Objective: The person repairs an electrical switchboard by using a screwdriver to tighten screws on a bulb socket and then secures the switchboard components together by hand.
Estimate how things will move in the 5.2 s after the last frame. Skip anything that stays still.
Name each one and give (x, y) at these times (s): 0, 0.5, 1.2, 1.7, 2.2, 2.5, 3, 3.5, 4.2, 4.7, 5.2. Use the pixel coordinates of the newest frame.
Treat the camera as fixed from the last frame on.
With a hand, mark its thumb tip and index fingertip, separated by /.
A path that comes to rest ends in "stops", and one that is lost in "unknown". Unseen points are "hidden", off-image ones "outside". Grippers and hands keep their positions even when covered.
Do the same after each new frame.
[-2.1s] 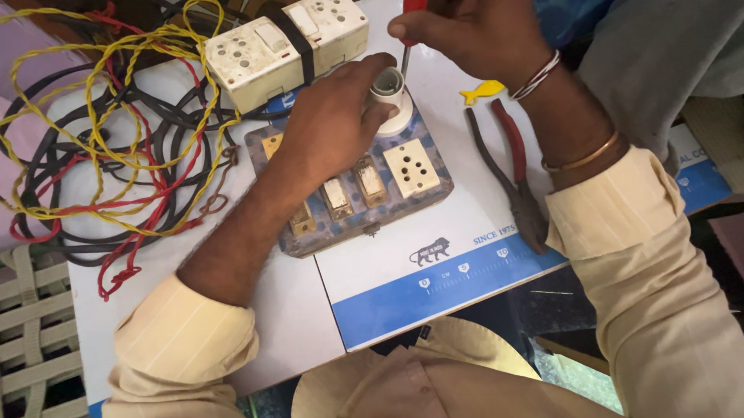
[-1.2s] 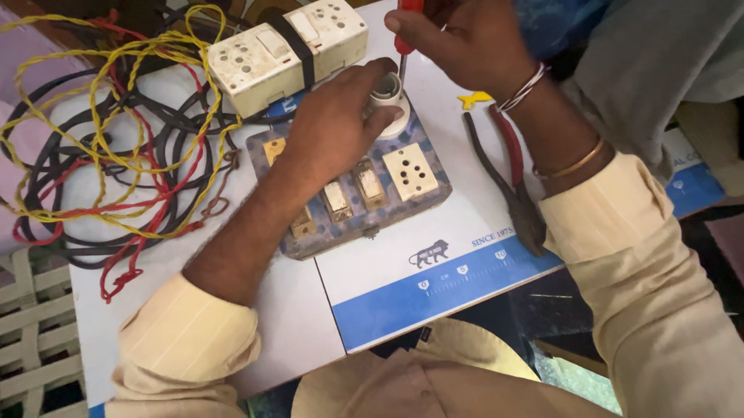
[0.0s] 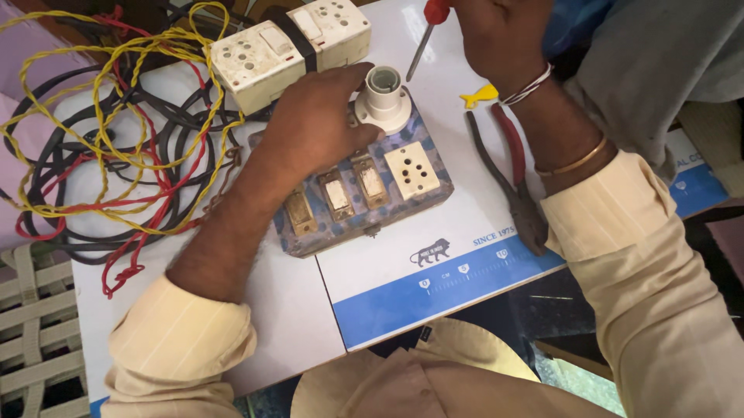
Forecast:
red-handled screwdriver: (426, 19) (436, 14) (413, 36) (405, 37) (407, 39) (405, 40) (418, 43) (413, 46) (409, 43) (415, 35) (462, 22)
left hand: (375, 134)/(369, 68) (376, 136)/(373, 63) (389, 128)/(370, 91) (389, 128)/(369, 91) (388, 126)/(368, 90) (388, 128)/(368, 88) (389, 128)/(368, 88) (391, 131)/(371, 89) (389, 130)/(370, 94) (385, 131)/(367, 94) (373, 126)/(364, 92)

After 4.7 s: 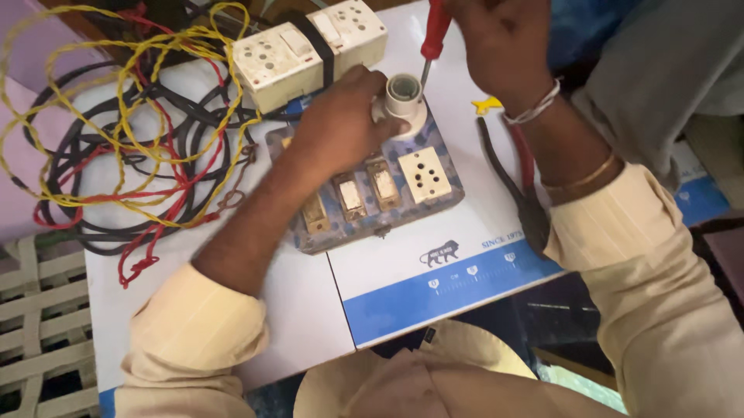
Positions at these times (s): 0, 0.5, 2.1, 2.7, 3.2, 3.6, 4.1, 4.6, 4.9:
red-handled screwdriver: (435, 37) (481, 26) (456, 32) (442, 38) (431, 44) (432, 40) (446, 32) (458, 26) (413, 38)
right hand: outside/(445, 8) outside/(472, 6) outside/(464, 3) outside (459, 5)/(449, 7) (456, 3)/outside unknown

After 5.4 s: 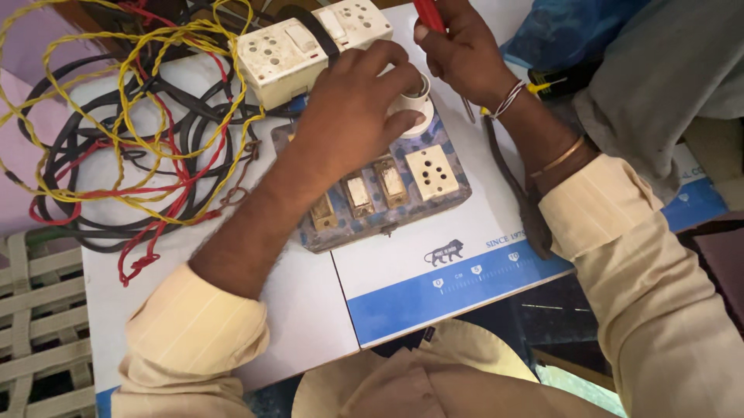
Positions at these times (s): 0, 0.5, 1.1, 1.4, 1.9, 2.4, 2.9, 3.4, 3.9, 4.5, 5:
red-handled screwdriver: (436, 29) (409, 51) (411, 51) (412, 52) (503, 23) (487, 30) outside (451, 9) (516, 29) (475, 160) (466, 154)
left hand: (414, 120)/(413, 91) (408, 115)/(416, 90) (409, 121)/(416, 86) (410, 122)/(412, 90) (430, 95)/(419, 42) (429, 96)/(434, 91) (356, 25)/(357, 18) (380, 39)/(377, 25) (411, 96)/(413, 53) (352, 273)/(344, 196) (356, 263)/(364, 229)
right hand: (417, 33)/(415, 11) (399, 79)/(378, 25) (402, 78)/(380, 27) (401, 80)/(380, 28) outside/(501, 22) outside/(527, 0) outside outside/(497, 3) outside/(522, 11) (455, 131)/(446, 102) (476, 172)/(470, 139)

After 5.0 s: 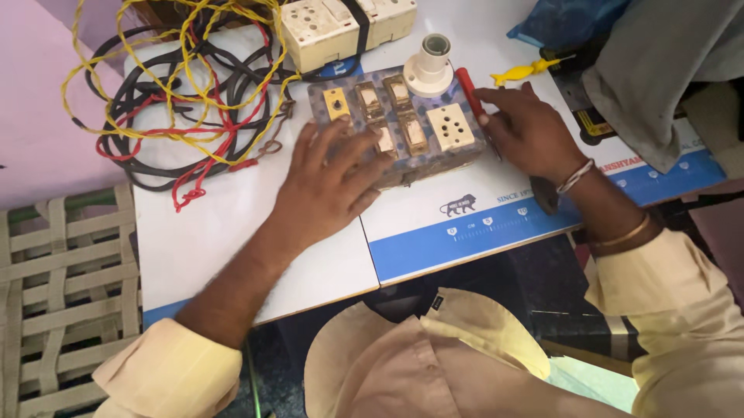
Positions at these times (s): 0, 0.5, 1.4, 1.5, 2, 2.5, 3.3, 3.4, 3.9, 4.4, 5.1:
red-handled screwdriver: (474, 102) (476, 104) (505, 45) (477, 41) (406, 22) (347, 36) (401, 56) (401, 50) (378, 24) (390, 45) (410, 92)
small yellow screwdriver: (522, 73) (522, 73) (522, 73) (522, 73) (510, 71) (503, 70) (455, 7) (445, 13) (462, 31) (443, 74) (446, 67)
left hand: (373, 196)/(384, 158) (373, 199)/(366, 157) (383, 150)/(375, 105) (412, 124)/(394, 64) (414, 35)/(404, 2) (338, 22)/(346, 8) (426, 83)/(418, 59) (425, 77)/(416, 55) (407, 45)/(398, 30) (412, 78)/(405, 44) (410, 134)/(407, 83)
right hand: (482, 120)/(478, 93) (446, 189)/(422, 180) (516, 63)/(495, 44) (495, 72)/(471, 51) (473, 64)/(463, 47) (526, 68)/(513, 57) (458, 9)/outside (451, 20)/outside (448, 89)/outside (447, 118)/(447, 32) (431, 117)/(454, 25)

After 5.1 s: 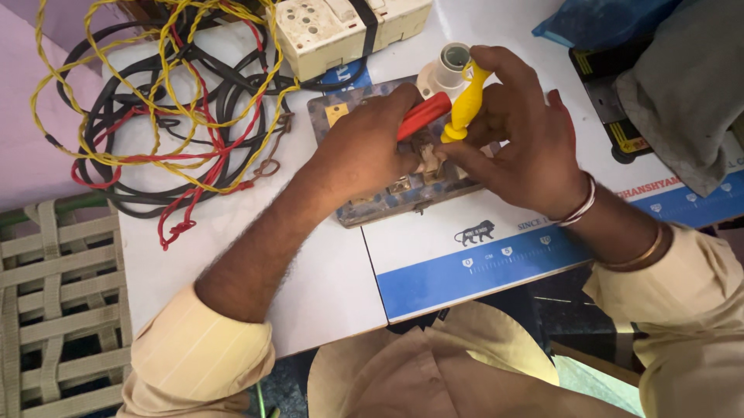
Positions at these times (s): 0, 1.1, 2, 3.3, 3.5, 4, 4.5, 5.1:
red-handled screwdriver: (418, 118) (418, 120) (380, 70) (466, 47) (481, 46) (521, 18) (489, 36) (464, 43)
small yellow screwdriver: (466, 104) (452, 145) (481, 94) stops
left hand: (418, 163)/(415, 104) (415, 162)/(415, 110) (376, 34)/(405, 38) (436, 107)/(434, 94) (434, 106)/(437, 76) (427, 107)/(432, 91) (416, 57)/(408, 46) (408, 57)/(393, 55)
right hand: (444, 153)/(478, 51) (426, 177)/(470, 104) (500, 90)/(501, 34) (461, 74)/(451, 40) (473, 64)/(473, 31) (552, 10)/outside (523, 22)/outside (506, 35)/(512, 1)

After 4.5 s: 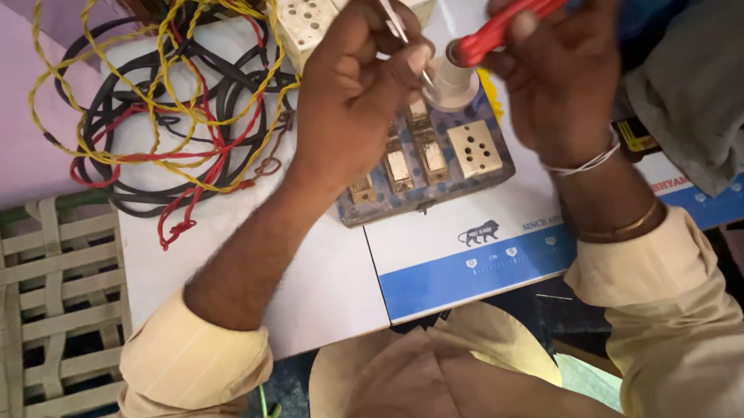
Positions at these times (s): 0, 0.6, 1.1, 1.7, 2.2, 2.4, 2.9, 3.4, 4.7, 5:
red-handled screwdriver: (494, 33) (468, 40) (500, 17) (517, 48) (474, 73) (472, 77) (473, 85) (477, 100) (459, 111) (458, 119)
left hand: (418, 54)/(410, 43) (410, 54)/(396, 52) (384, 35)/(400, 33) (451, 110)/(453, 105) (419, 161)/(436, 139) (416, 165)/(436, 139) (413, 168)/(431, 138) (413, 170)/(434, 139) (380, 169)/(386, 109) (378, 172)/(387, 111)
right hand: (530, 19)/outside (511, 32)/outside (544, 12)/outside (540, 57)/(539, 33) (473, 96)/outside (466, 102)/outside (449, 133)/(487, 36) (447, 149)/(493, 46) (437, 150)/(500, 41) (428, 165)/(487, 68)

